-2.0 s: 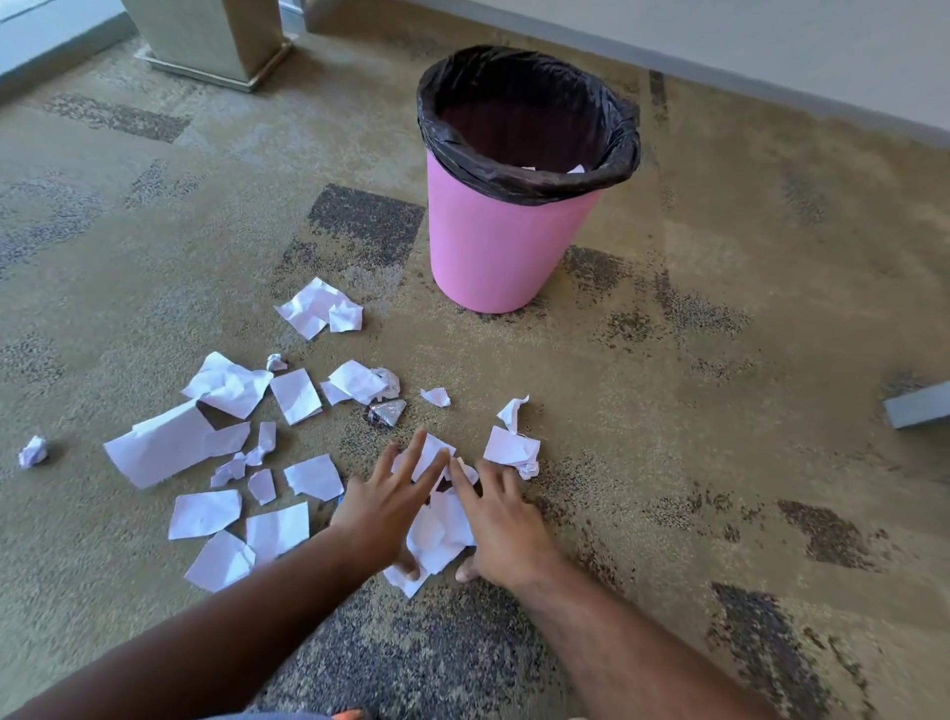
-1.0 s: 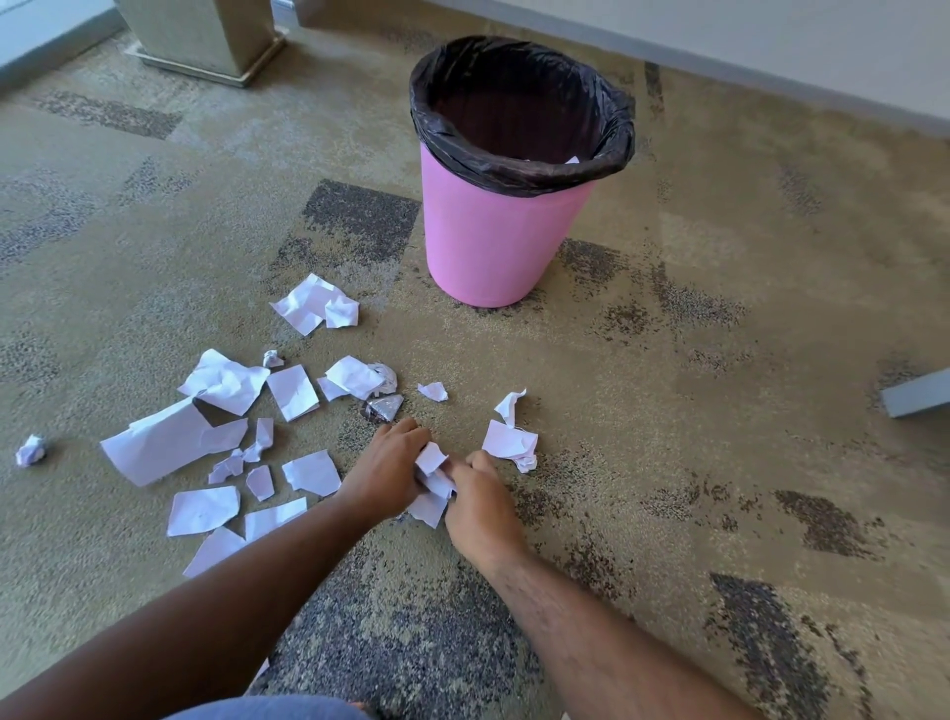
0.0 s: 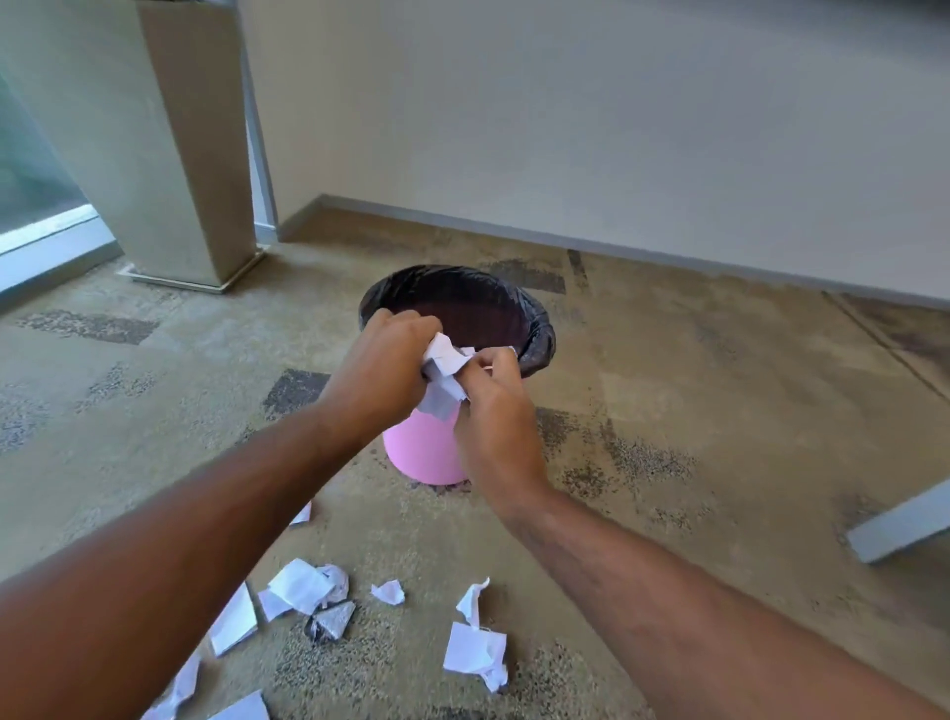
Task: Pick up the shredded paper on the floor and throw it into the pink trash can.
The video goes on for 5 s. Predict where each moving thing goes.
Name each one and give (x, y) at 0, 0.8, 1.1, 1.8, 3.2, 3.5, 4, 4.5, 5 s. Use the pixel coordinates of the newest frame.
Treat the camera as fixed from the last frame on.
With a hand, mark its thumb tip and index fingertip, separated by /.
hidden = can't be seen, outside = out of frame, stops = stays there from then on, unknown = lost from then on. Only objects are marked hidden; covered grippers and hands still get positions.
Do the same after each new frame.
bunch of white paper scraps: (444, 373) (461, 355) (461, 355) (461, 355) (461, 355) hidden hidden hidden hidden
bunch of paper and foil scraps: (309, 594) (309, 594) (309, 594) (309, 594) (397, 499) (417, 367) hidden hidden hidden
torn white paper pieces: (475, 646) (475, 646) (475, 646) (475, 646) (441, 520) (464, 353) hidden hidden hidden
left hand: (415, 366)/(422, 364) (458, 329)/(463, 271) (417, 335)/(424, 311) (355, 653)/(345, 544) (389, 502)/(408, 493) (413, 366)/(425, 356) (477, 327)/(472, 263) (429, 413)/(428, 359) (330, 656)/(338, 595)
right hand: (462, 381)/(451, 371) (474, 324)/(497, 289) (463, 380)/(462, 353) (468, 693)/(446, 575) (452, 525)/(442, 513) (476, 373)/(465, 358) (498, 327)/(474, 301) (465, 488)/(454, 453) (474, 699)/(460, 652)

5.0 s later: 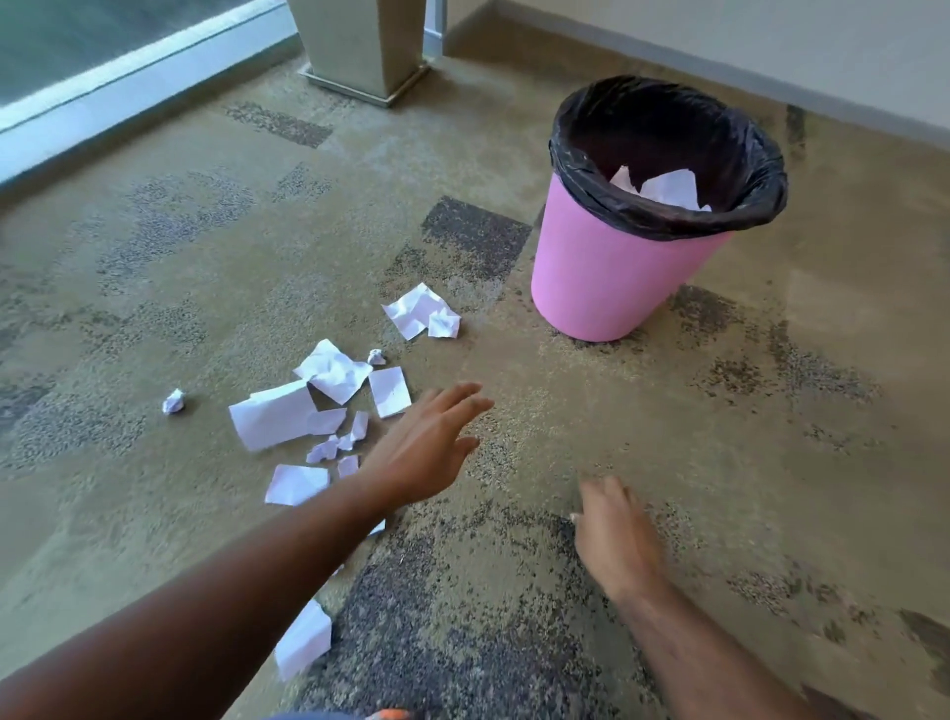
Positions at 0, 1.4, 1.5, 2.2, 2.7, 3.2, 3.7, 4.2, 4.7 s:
bunch of flat white paper scraps: (312, 493) (367, 491) (371, 491) (523, 332) (711, 110) (665, 183) hidden hidden hidden
folded white paper scrap: (303, 640) (303, 640) (303, 640) (303, 640) (303, 640) (303, 640) (303, 640) (303, 640) (307, 576)
left hand: (479, 441)/(491, 398) (356, 513)/(361, 469) (362, 512)/(364, 490) (499, 335)/(507, 344) (657, 131)/(684, 125) (654, 147)/(673, 74) (436, 347)/(451, 300) (338, 603)/(343, 558) (309, 579)/(319, 570)
right hand: (584, 517)/(578, 479) (399, 507)/(380, 493) (391, 506)/(381, 490) (534, 347)/(527, 316) (732, 116)/(734, 71) (712, 165)/(725, 103) (487, 332)/(470, 295) (369, 478)/(327, 431) (371, 481)/(339, 452)

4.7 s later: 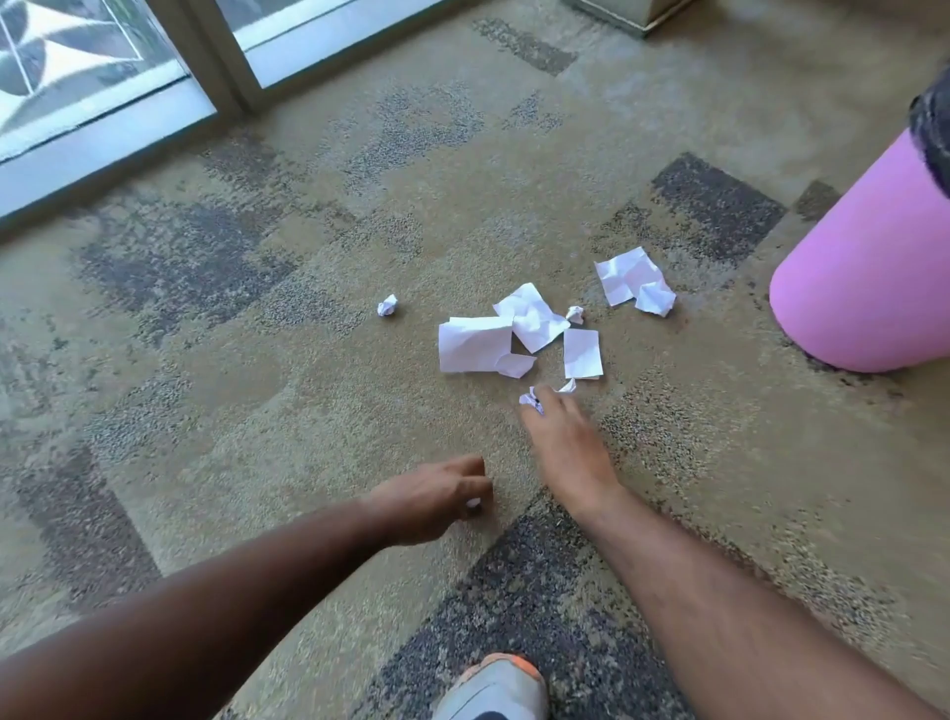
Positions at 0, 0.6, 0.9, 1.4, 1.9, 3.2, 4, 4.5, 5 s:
bunch of tiny paper scraps: (540, 396) (594, 390) (599, 384) (607, 388) (882, 215) hidden hidden hidden hidden
large folded white paper: (475, 344) (477, 342) (473, 341) (498, 334) (793, 118) hidden hidden hidden hidden
wrinkled white paper pieces: (531, 316) (531, 316) (531, 316) (531, 316) (531, 316) (531, 316) (537, 326) (572, 342) (682, 284)
creased white paper square: (628, 276) (628, 276) (628, 276) (628, 276) (628, 276) (628, 276) (618, 271) (618, 289) (773, 194)
left hand: (473, 506)/(483, 502) (501, 391)/(532, 360) (513, 376)/(525, 368) (536, 369)/(548, 375) (859, 199)/(865, 198) (612, 247)/(622, 229) (604, 356)/(583, 311) (596, 336)/(590, 336) (694, 248)/(693, 253)
right hand: (547, 438)/(522, 400) (551, 431)/(540, 419) (582, 407)/(588, 393) (611, 405)/(603, 403) (890, 244)/(894, 227) (698, 310)/(720, 267) (602, 293)/(625, 253) (627, 312)/(624, 301) (812, 227)/(792, 198)

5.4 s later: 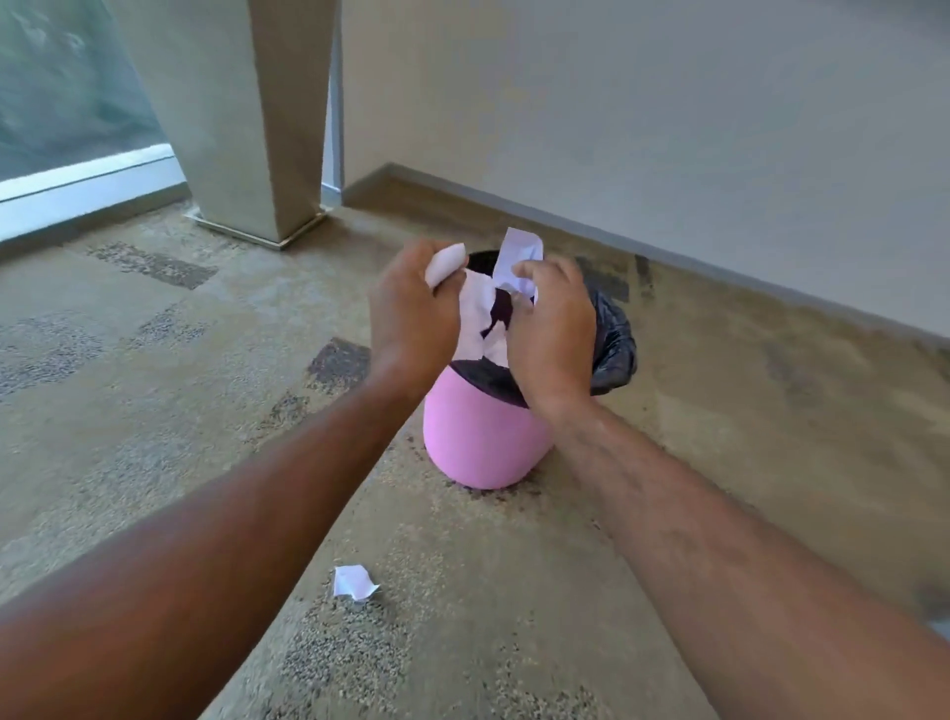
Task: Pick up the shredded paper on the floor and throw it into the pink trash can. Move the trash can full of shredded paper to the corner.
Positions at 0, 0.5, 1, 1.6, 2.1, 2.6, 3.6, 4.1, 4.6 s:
pink trash can with black liner: (508, 379) (508, 379) (508, 379) (508, 379) (508, 379) (508, 379) (514, 373) (519, 365) (618, 250)
wrinkled white paper pieces: (463, 297) (525, 354) hidden hidden hidden hidden hidden hidden hidden
creased white paper square: (517, 261) (546, 356) hidden hidden hidden hidden hidden hidden hidden
small crumpled paper piece: (355, 582) (355, 582) (355, 582) (355, 582) (334, 581) (403, 506) hidden hidden hidden
crumpled paper ball: outside outside outside hidden hidden (296, 488) hidden hidden hidden
left hand: (452, 270)/(453, 264) (536, 286)/(511, 227) (334, 428)/(333, 391) outside (7, 659)/(25, 631) (296, 487)/(315, 476) (453, 296)/(466, 264) (442, 295)/(452, 291) (491, 125)/(509, 142)
right hand: (539, 304)/(522, 269) (549, 306)/(554, 267) (391, 450)/(370, 420) (349, 619)/(310, 560) (339, 626)/(312, 587) (407, 513)/(384, 489) (582, 333)/(579, 330) (624, 345)/(618, 322) (824, 164)/(797, 149)

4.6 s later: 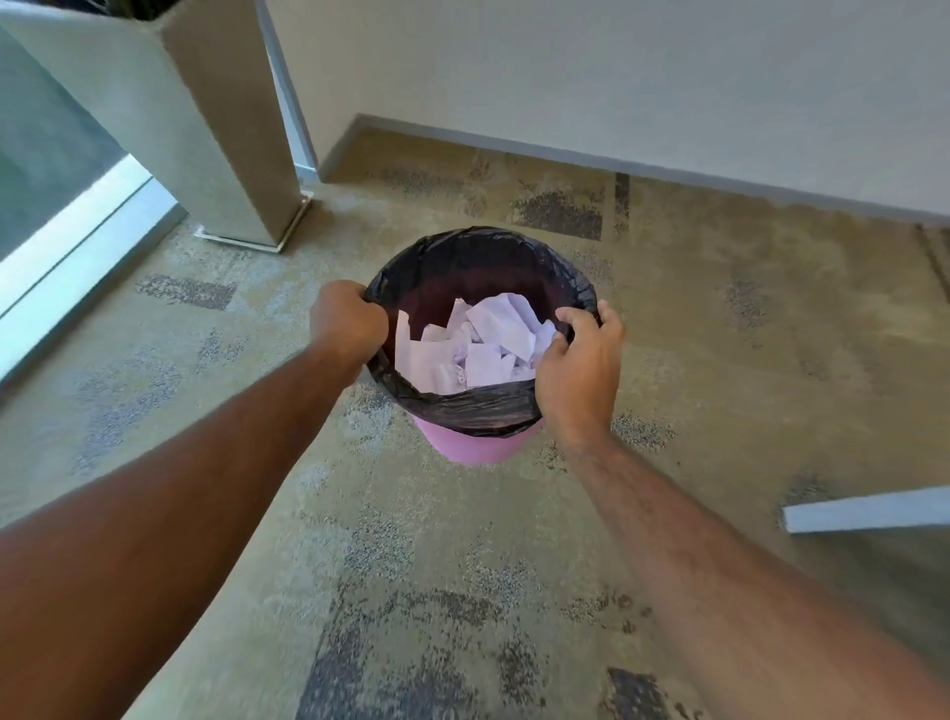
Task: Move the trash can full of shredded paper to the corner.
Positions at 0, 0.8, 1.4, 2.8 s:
pink trash can with black liner: (479, 349) (506, 202) (472, 95) (399, 97)
left hand: (367, 323)/(383, 322) (395, 150)/(410, 126) (394, 55)/(405, 23) (360, 92)/(352, 80)
right hand: (566, 332)/(564, 308) (597, 141)/(596, 126) (532, 43)/(531, 43) (437, 81)/(435, 57)

